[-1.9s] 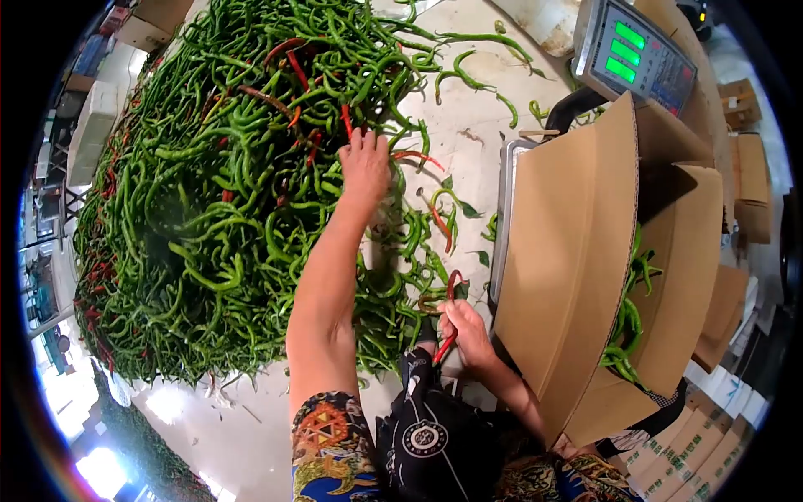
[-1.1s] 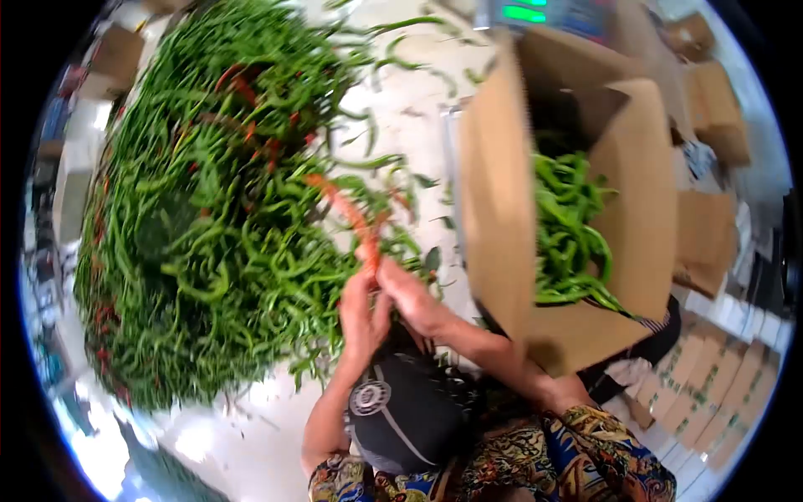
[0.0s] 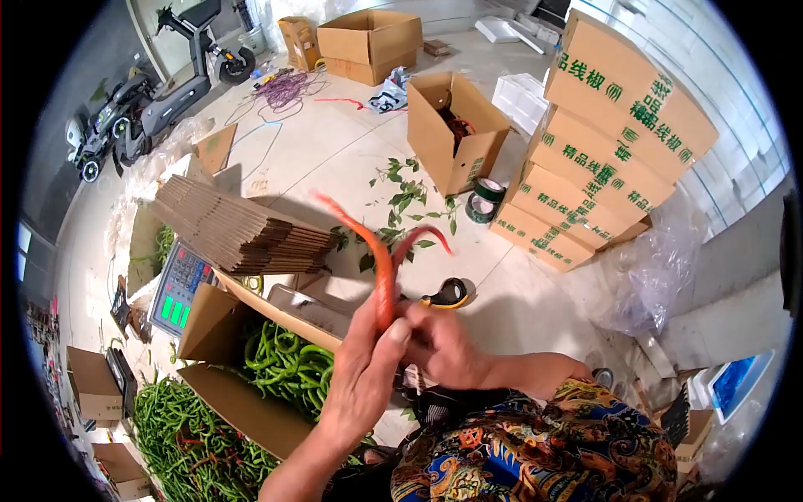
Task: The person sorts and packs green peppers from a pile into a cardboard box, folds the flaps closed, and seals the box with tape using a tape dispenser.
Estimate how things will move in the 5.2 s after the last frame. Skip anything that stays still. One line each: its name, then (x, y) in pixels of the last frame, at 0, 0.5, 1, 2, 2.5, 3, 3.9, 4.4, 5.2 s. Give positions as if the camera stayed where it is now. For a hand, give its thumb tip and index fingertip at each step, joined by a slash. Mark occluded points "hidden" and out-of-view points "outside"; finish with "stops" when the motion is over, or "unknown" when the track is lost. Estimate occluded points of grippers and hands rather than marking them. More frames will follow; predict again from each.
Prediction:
bunch of red peppers: (384, 270) (475, 99) hidden hidden hidden hidden hidden hidden hidden
large bunch of green peppers: hidden hidden hidden (316, 499) outside outside outside (253, 489) (264, 454)
left hand: (403, 326)/(394, 292) (301, 348)/(309, 338) (225, 481)/(224, 470) (340, 498)/outside outside outside outside/(228, 501) outside/(253, 471) (265, 476)/(263, 453)
right hand: (385, 348)/(386, 323) (472, 95)/(479, 100) (378, 241)/(370, 233) (358, 450)/(363, 447) (351, 450)/(353, 450) (335, 464)/(335, 463) outside/(201, 487) (221, 458)/(209, 448) (221, 398)/(212, 389)

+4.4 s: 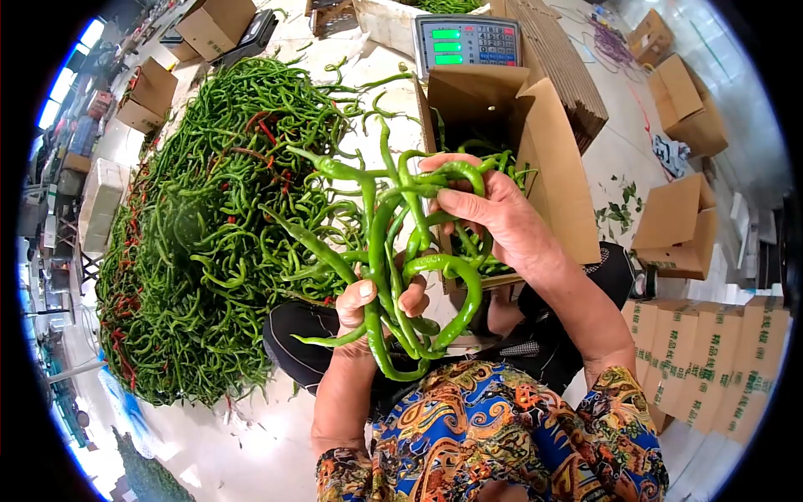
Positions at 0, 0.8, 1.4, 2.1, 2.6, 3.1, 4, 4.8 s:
large bunch of green peppers: (395, 257) (449, 240) (388, 262) (390, 256) (389, 260) (383, 253) (407, 269) (390, 272)
left hand: (365, 290)/(400, 236) (407, 254)/(424, 232) (409, 251)/(413, 240) (412, 254)/(417, 244) (417, 260)/(419, 252) (408, 259)/(412, 246) (431, 277)/(443, 262) (359, 245)/(401, 219)
right hand: (446, 193)/(428, 165) (530, 161)/(515, 141) (551, 152)/(537, 144) (611, 157)/(570, 130) (628, 140)/(592, 122) (525, 207)/(511, 154) (450, 231)/(443, 221) (401, 300)/(407, 266)

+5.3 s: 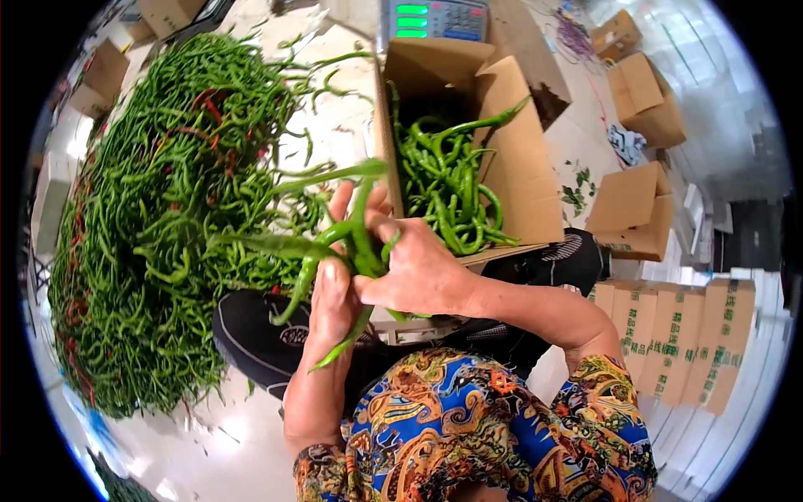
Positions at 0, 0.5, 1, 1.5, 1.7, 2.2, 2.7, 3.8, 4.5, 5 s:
large bunch of green peppers: (349, 245) (456, 125) (445, 124) hidden hidden hidden hidden hidden hidden hidden
thin red pepper: (275, 289) (275, 289) (275, 289) (275, 289) (275, 289) (222, 288) (262, 287) (210, 439) (232, 443) (232, 443)
left hand: (325, 262)/(350, 187) (300, 240)/(324, 211) (236, 305)/(236, 297) (275, 307)/(255, 295) (266, 283)/(266, 279) (196, 290)/(203, 285) (244, 271)/(229, 275) (205, 437)/(207, 443) (269, 307)/(251, 295) (275, 265)/(285, 236)
right hand: (353, 278)/(353, 232) (475, 92)/(480, 104) (500, 123)/(492, 118) (418, 306)/(409, 303) (393, 337)/(394, 328) (372, 294)/(376, 298) (368, 295)/(374, 300) (374, 297)/(378, 298) (334, 273)/(335, 270) (358, 282)/(357, 283)

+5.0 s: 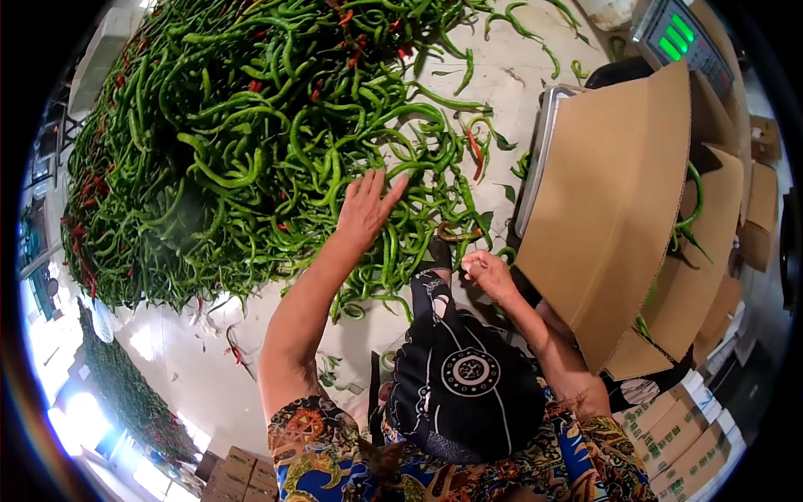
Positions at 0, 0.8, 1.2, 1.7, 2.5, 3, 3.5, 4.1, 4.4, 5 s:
large bunch of green peppers: (383, 201) (408, 205) (343, 151) outside outside (574, 420) (647, 402) (506, 442) (533, 399) (643, 328)
left hand: (377, 205)/(407, 178) (374, 215)/(377, 183) (309, 173)/(307, 136) (339, 493)/(359, 196) (527, 479)/(573, 301) (595, 441)/(600, 303) (569, 422)/(608, 352) (583, 404)/(617, 346) (602, 377)/(615, 337) (621, 364)/(614, 338)
right hand: (467, 265)/(464, 263) (467, 263)/(464, 263) (465, 281)/(463, 274) (536, 446)/(534, 433) (597, 463)/(600, 396) (605, 383)/(635, 303) (738, 346)/(725, 273) (738, 223)/(751, 200) (617, 422)/(654, 347) (683, 345)/(675, 282)

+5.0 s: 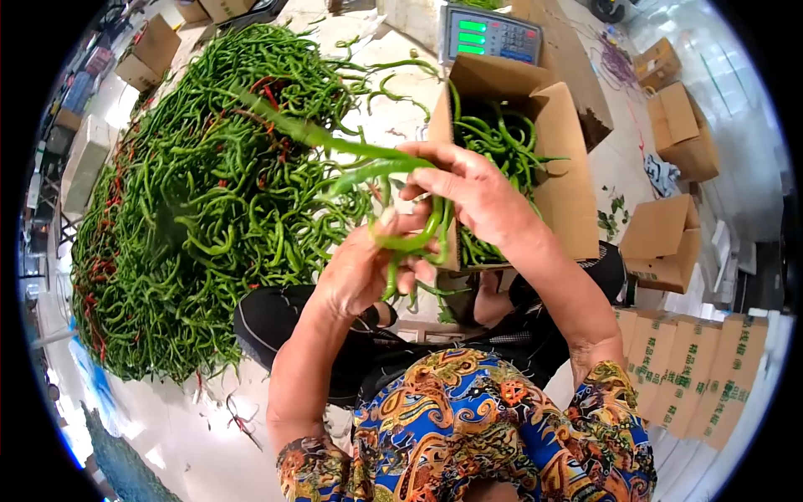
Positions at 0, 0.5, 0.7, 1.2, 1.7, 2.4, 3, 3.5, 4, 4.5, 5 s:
large bunch of green peppers: (389, 182) (576, 99) (598, 106) (522, 205) hidden hidden hidden hidden hidden hidden hidden
small bunch of green peppers: hidden hidden hidden hidden (399, 273) (421, 284) (400, 260) (384, 252) (380, 247) (380, 239) (407, 294)
handful of curled green peppers: hidden hidden hidden hidden (334, 239) (334, 239) (334, 239) (334, 239) (334, 228) (300, 224) (317, 219)
left hand: (391, 207)/(430, 223) (397, 216)/(405, 203) (394, 215)/(404, 199) (474, 134)/(467, 113) (354, 268)/(356, 262) (392, 248)/(388, 239) (370, 263)/(366, 258) (372, 272)/(373, 263) (334, 234)/(334, 215) (307, 225)/(312, 220) (304, 216)/(305, 202)
right hand: (422, 174)/(401, 155) (616, 118)/(599, 93) (632, 125)/(613, 104) (549, 269)/(531, 253) (414, 287)/(420, 299) (422, 286)/(420, 292) (399, 265)/(397, 271) (383, 253)/(381, 255) (383, 252)/(384, 251) (381, 249)/(381, 244) (409, 306)/(411, 296)

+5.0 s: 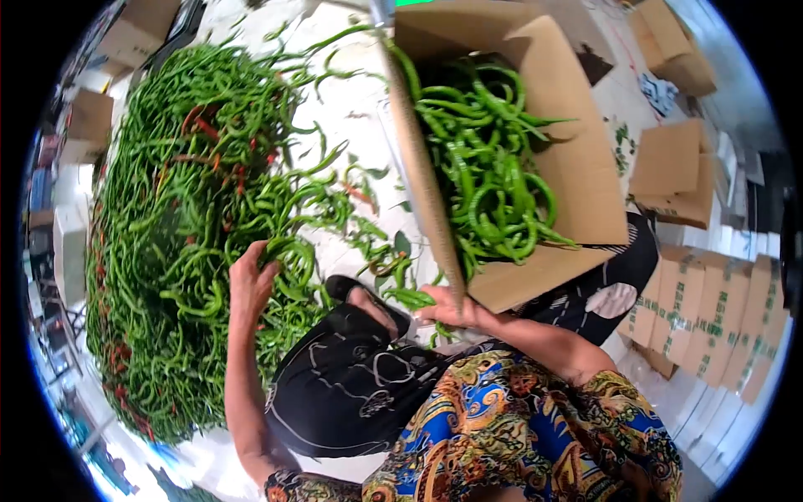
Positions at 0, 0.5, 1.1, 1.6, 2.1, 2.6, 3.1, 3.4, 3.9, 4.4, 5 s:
small bunch of green peppers: (414, 300) (411, 347) (635, 160) (519, 213) hidden hidden hidden hidden hidden hidden hidden
handful of curled green peppers: (289, 260) (519, 73) hidden hidden hidden hidden hidden hidden hidden hidden hidden
open cardboard box of green peppers: (502, 151) (502, 151) (502, 151) (502, 151) (477, 157) (486, 162) (492, 166) (499, 166) stops
curved green pepper: hidden hidden hidden hidden hidden hidden hidden (297, 194) (292, 197) (387, 231) (361, 248)
left hand: (274, 260)/(271, 243) (461, 167)/(484, 100) (441, 209)/(430, 182) (401, 188)/(376, 158) (431, 182)/(402, 162) (448, 190)/(414, 161) (387, 150)/(363, 135) (252, 245)/(250, 238) (291, 226)/(285, 215) (347, 258)/(339, 250) (338, 268)/(324, 251)
right hand: (418, 317)/(419, 301) (441, 371)/(421, 346) (682, 246)/(656, 186) (611, 135)/(615, 107) (597, 179)/(578, 168) (599, 161)/(596, 148) (592, 161)/(595, 136) (613, 289)/(610, 260) (396, 319)/(395, 317) (366, 253)/(365, 253) (364, 258)/(360, 256)

